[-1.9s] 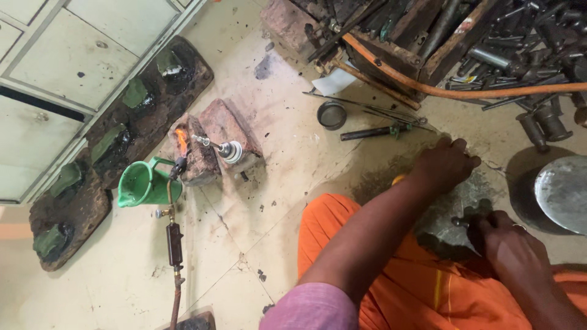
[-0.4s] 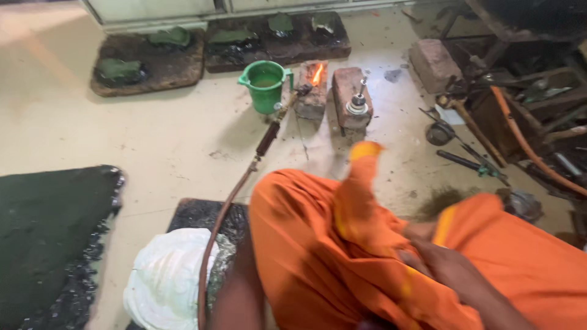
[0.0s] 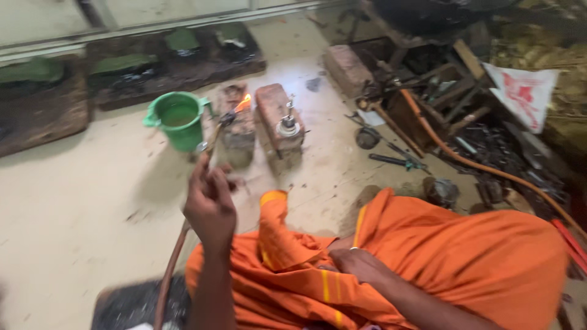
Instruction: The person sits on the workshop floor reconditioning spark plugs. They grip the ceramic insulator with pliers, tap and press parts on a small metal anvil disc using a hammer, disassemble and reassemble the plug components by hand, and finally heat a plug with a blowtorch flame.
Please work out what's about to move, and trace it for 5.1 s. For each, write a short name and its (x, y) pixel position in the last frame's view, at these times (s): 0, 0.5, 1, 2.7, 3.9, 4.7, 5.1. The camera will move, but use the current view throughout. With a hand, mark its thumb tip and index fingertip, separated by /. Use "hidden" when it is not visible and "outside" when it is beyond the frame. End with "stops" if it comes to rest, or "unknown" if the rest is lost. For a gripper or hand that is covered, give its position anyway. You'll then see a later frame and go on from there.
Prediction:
gas blowtorch: (209, 151) (209, 151) (209, 151) hidden (234, 181) (255, 195) (254, 162)
small dark metal cup: (368, 138) (368, 138) (369, 138) (350, 145) stops
blue-handled pliers: hidden hidden hidden hidden hidden (373, 255) (284, 238)
left hand: (214, 176)/(203, 161) (218, 200)/(201, 192) (220, 206)/(207, 199) unknown
right hand: (280, 284)/(279, 270) (340, 197)/(337, 187) (378, 138)/(383, 138) (436, 189)/(436, 186) outside (352, 238)/(347, 238) (258, 221)/(247, 208)

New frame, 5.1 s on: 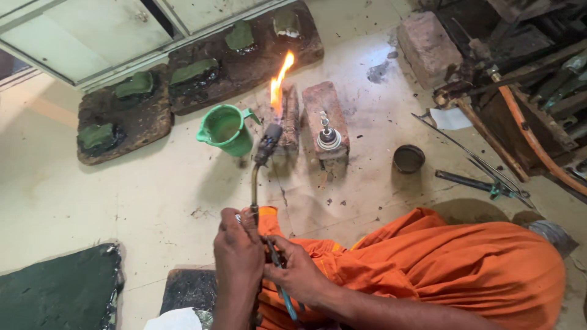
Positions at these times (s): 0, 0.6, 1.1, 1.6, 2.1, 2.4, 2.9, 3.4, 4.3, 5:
gas blowtorch: (254, 209) (259, 200) (259, 200) (259, 200) (249, 208) (224, 214) (244, 235) (238, 241) (254, 264) (278, 252)
small dark metal cup: (408, 159) (408, 159) (408, 159) (408, 159) (408, 159) (408, 159) (408, 159) (408, 159) (406, 158) (214, 121)
blue-handled pliers: (282, 284) (284, 256) (283, 255) (283, 256) (274, 266) (354, 282) (453, 300) (411, 309) hidden hidden
left hand: (248, 207)/(242, 216) (246, 196)/(250, 210) (244, 193)/(250, 209) (245, 193)/(252, 212) (240, 212)/(237, 213) (211, 220)/(216, 231) (227, 246)/(232, 241) (223, 251)/(230, 245) (240, 279)/(249, 274) (267, 257)/(268, 256)
right hand: (256, 265)/(253, 246) (261, 252)/(259, 232) (260, 249)/(258, 232) (260, 247)/(260, 234) (257, 250)/(254, 236) (354, 246)/(347, 231) (458, 299)/(442, 264) (423, 302)/(414, 284) (417, 155)/(426, 150) (218, 114)/(217, 112)

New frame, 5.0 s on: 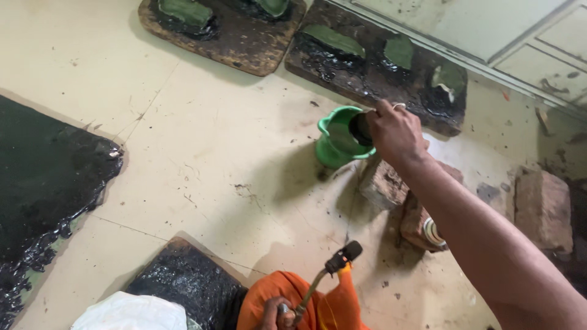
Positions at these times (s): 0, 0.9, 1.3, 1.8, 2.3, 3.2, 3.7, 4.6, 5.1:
gas blowtorch: (305, 298) (305, 298) (289, 304) (288, 307) (287, 303) (270, 291) (270, 295) (321, 253) (319, 250)
small dark metal cup: (361, 128) (378, 141) (400, 275) (404, 292) stops
blue-handled pliers: hidden hidden hidden outside outside (430, 306) (433, 314) stops
black and green gas lighter: outside outside outside outside outside outside outside (389, 248) (384, 246)
left hand: (293, 297)/(288, 292) (292, 291)/(295, 290) (272, 302)/(282, 301) (274, 301)/(278, 309) (272, 295)/(277, 309) (256, 283)/(265, 297) (255, 288)/(259, 301) (324, 251)/(307, 251) (322, 247)/(305, 246)
right hand: (370, 124)/(371, 122) (402, 144)/(405, 136) (414, 276)/(413, 272) outside outside (426, 314)/(426, 316) outside (417, 250)/(393, 244) (410, 244)/(389, 241)

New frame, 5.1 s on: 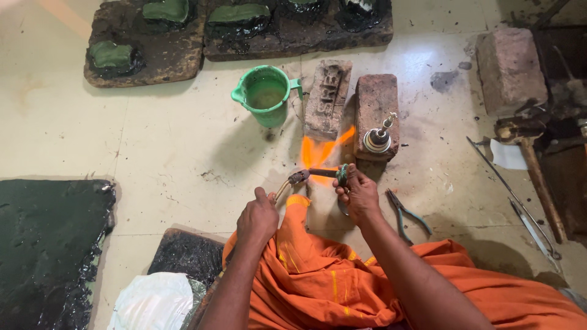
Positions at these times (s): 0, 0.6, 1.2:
gas blowtorch: (274, 198) (239, 230) (238, 247)
blue-handled pliers: (405, 215) (405, 215) (415, 204)
black and green gas lighter: (331, 173) (449, 198) (460, 198)
left hand: (273, 194)/(263, 199) (225, 225)/(232, 236) (220, 241)/(233, 248)
right hand: (352, 162)/(338, 168) (445, 229)/(444, 210) (413, 202)/(413, 211)

